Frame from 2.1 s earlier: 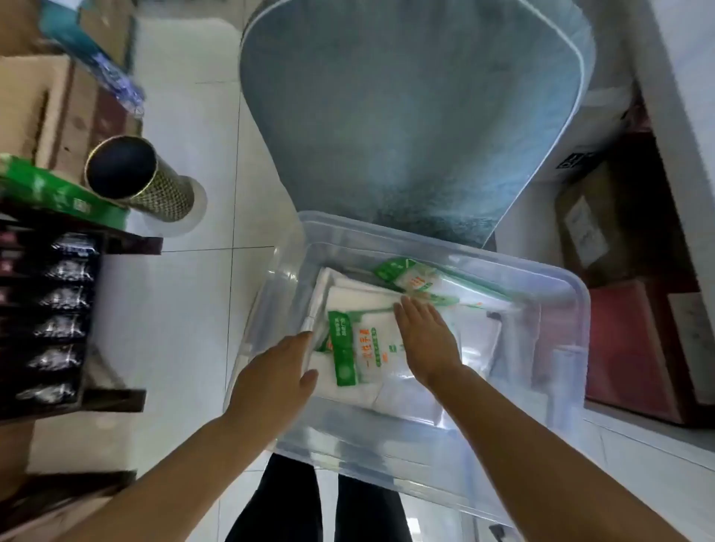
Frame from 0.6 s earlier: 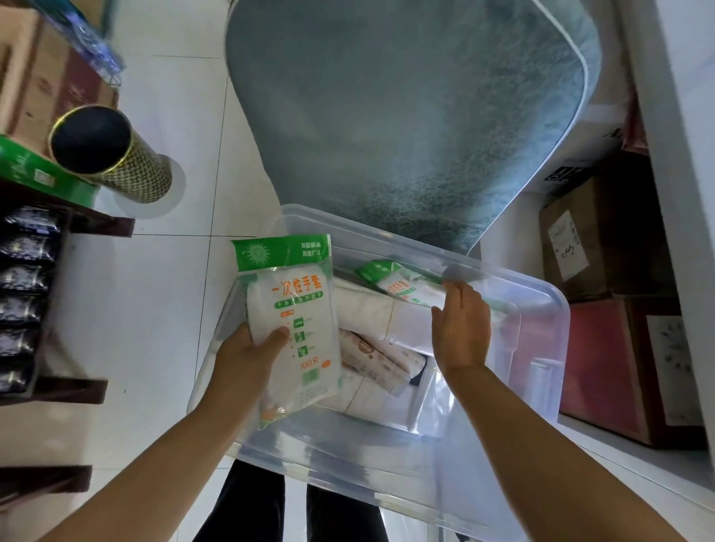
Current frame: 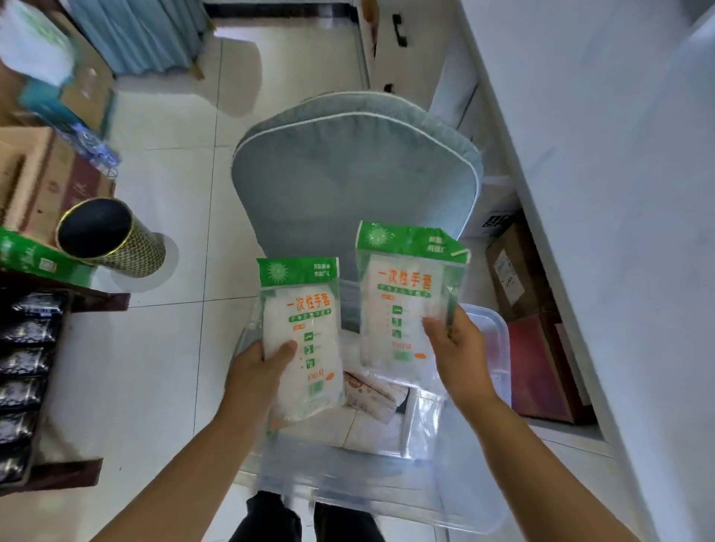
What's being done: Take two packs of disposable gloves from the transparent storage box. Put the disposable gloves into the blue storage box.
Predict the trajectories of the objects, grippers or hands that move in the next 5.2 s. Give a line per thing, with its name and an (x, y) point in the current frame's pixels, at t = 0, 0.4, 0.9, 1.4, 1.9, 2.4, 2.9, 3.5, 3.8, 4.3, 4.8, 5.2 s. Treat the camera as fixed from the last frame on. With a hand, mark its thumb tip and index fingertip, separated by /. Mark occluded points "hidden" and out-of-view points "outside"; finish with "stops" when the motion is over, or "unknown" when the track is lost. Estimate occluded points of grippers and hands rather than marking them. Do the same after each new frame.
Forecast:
green and white pack of disposable gloves: (303, 338) (298, 318) outside hidden hidden hidden hidden hidden hidden hidden hidden hidden
green and white pack of disposable gloves: (408, 304) (385, 401) hidden hidden hidden hidden hidden hidden hidden hidden hidden hidden
left hand: (295, 344)/(295, 340) (323, 311)/(335, 306) outside/(528, 541) unknown
right hand: (427, 318)/(420, 312) (439, 351)/(431, 335) outside unknown

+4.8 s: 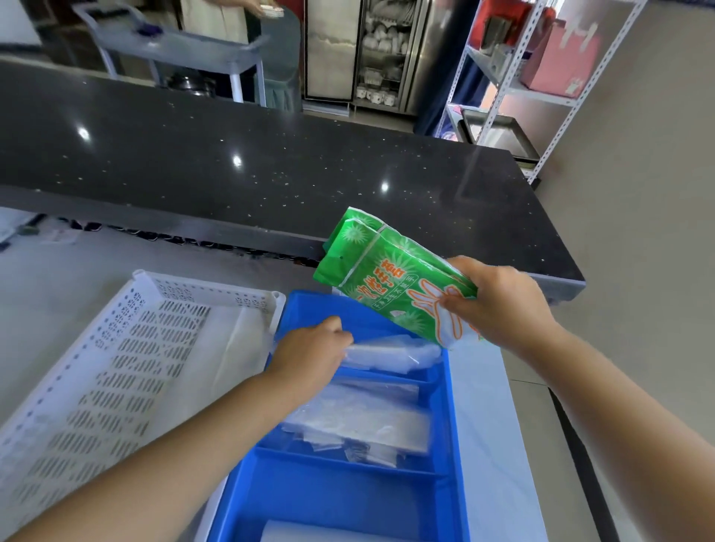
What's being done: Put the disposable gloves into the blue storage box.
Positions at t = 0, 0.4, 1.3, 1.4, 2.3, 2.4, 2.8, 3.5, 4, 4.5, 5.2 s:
green and white pack of disposable gloves: (395, 279) (352, 316) (345, 329) (345, 329) (343, 338) (341, 338) (360, 321) stops
loose clear plastic gloves: (382, 355) (367, 427) (386, 439) (387, 440) (378, 440) (372, 437) (366, 375) (382, 289) (358, 353) (358, 356) (352, 351)
left hand: (335, 349)/(330, 351) (295, 447)/(310, 439) (332, 457)/(343, 448) (330, 460)/(341, 449) (318, 477)/(330, 459) (314, 469)/(328, 452) (336, 359)/(331, 362) (328, 288)/(328, 262) (314, 364)/(316, 360) (310, 339)/(319, 343) (303, 344)/(319, 337)
right hand: (441, 295)/(437, 268) (374, 312)/(371, 293) (356, 326)/(365, 300) (357, 327)/(360, 302) (337, 323)/(321, 288) (338, 323)/(320, 289) (374, 369)/(363, 337) (440, 299)/(431, 298) (410, 356)/(392, 355) (398, 349)/(395, 338) (403, 356)/(386, 343)

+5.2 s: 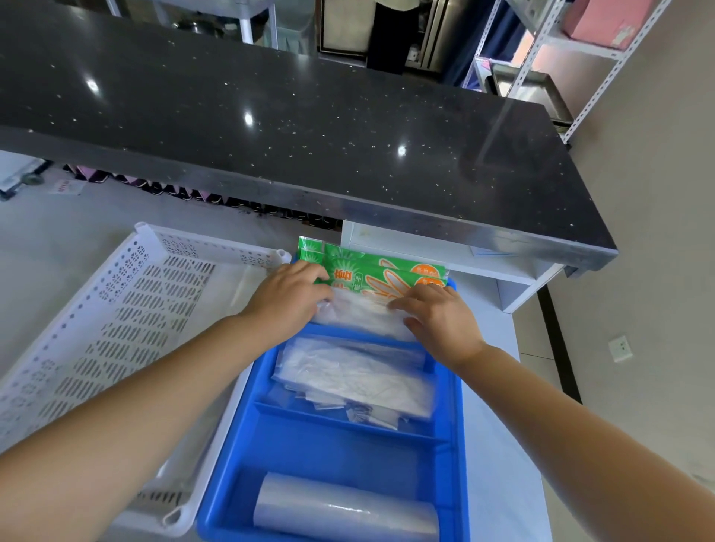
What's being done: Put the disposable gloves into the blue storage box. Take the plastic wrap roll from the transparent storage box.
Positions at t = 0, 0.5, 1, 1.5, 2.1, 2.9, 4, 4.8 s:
left hand: (309, 304)/(326, 299) (260, 274)/(287, 279) (201, 352)/(224, 347) outside outside outside outside outside
right hand: (412, 322)/(396, 308) (408, 323)/(394, 306) (284, 369)/(276, 364) outside outside outside outside outside

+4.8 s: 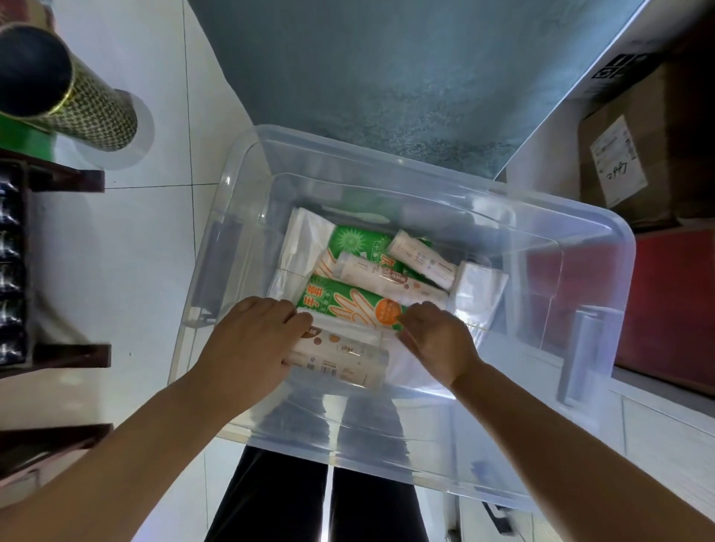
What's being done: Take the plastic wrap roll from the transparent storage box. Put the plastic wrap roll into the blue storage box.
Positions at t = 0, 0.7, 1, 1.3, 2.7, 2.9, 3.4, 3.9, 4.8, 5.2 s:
plastic wrap roll with printed label: (330, 354) (332, 358) (442, 475) hidden hidden hidden hidden hidden outside outside
plastic wrap roll with printed label: (391, 282) (435, 309) outside hidden hidden hidden hidden hidden hidden hidden
left hand: (280, 375)/(296, 338) (248, 374)/(279, 341) (362, 471)/(393, 422) unknown
right hand: (404, 343)/(406, 326) (454, 357)/(479, 317) outside unknown

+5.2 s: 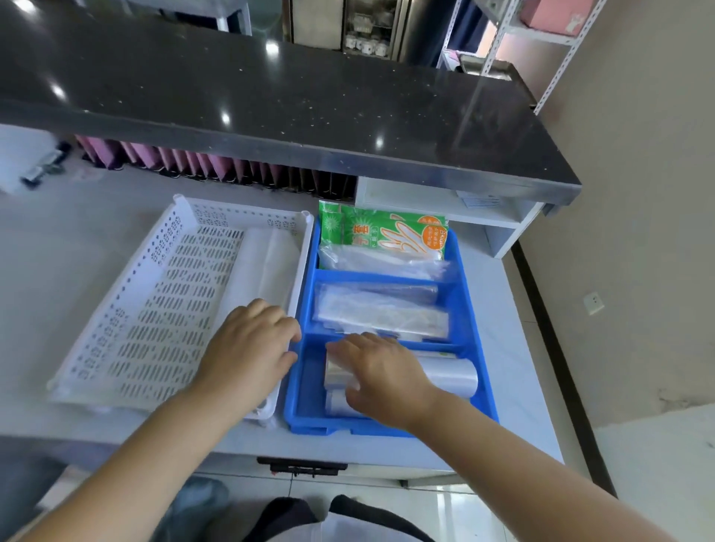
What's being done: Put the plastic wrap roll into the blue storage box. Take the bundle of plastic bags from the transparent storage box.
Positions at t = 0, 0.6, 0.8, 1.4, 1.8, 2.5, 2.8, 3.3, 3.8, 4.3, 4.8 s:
rubber-banded bundle of plastic bags: hidden hidden hidden (80, 502) (80, 502) (80, 502) (82, 508) outside outside outside outside
left hand: (289, 367)/(292, 352) (285, 392)/(284, 363) (188, 451)/(184, 426) outside outside outside outside outside outside outside outside
right hand: (357, 379)/(332, 346) (339, 379)/(333, 339) (290, 381)/(275, 356) outside outside (30, 511)/(3, 509) (37, 505)/(31, 500) outside outside outside outside

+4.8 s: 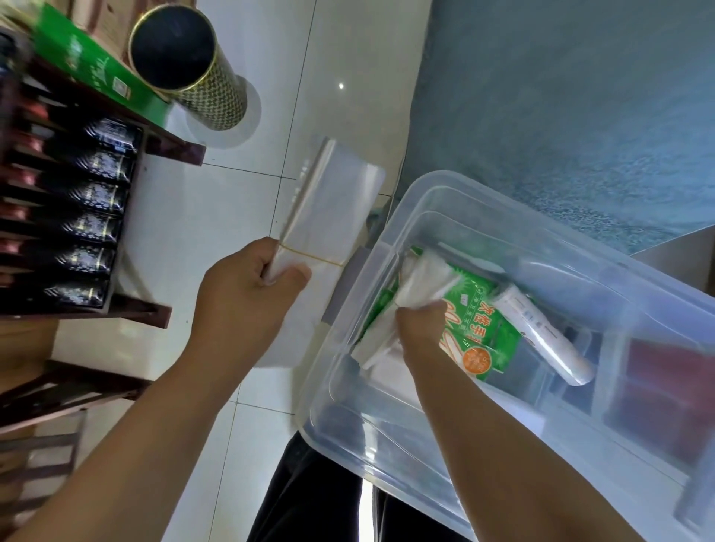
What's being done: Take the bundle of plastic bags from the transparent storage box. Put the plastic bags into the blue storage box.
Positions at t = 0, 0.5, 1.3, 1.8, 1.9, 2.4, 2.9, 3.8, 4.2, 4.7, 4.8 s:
rubber-banded bundle of plastic bags: (315, 255) (332, 258) hidden hidden hidden hidden hidden hidden hidden hidden hidden
left hand: (300, 261)/(300, 275) (313, 267)/(315, 283) unknown

